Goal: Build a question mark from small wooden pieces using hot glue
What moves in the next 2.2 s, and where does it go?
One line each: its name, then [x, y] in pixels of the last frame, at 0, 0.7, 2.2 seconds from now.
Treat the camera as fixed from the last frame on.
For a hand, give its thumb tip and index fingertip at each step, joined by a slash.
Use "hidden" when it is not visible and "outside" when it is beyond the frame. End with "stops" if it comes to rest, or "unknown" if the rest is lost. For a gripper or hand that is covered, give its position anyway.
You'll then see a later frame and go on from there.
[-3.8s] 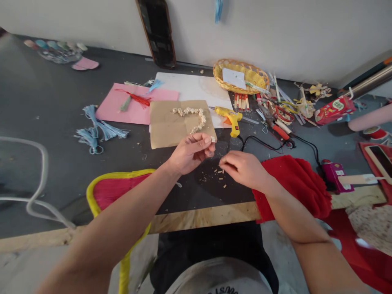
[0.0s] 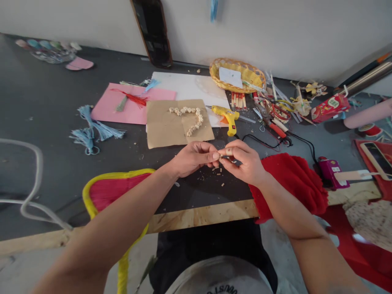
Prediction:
small cluster of glued wooden pieces: [219, 154] [216, 150] [203, 132]
yellow hot glue gun: [228, 117] [228, 117] [243, 138]
left hand: [222, 157]/[218, 160] [214, 149]/[216, 152] [202, 133]/[202, 140]
right hand: [223, 159]/[219, 156] [238, 134]/[243, 122] [245, 150]/[236, 154]

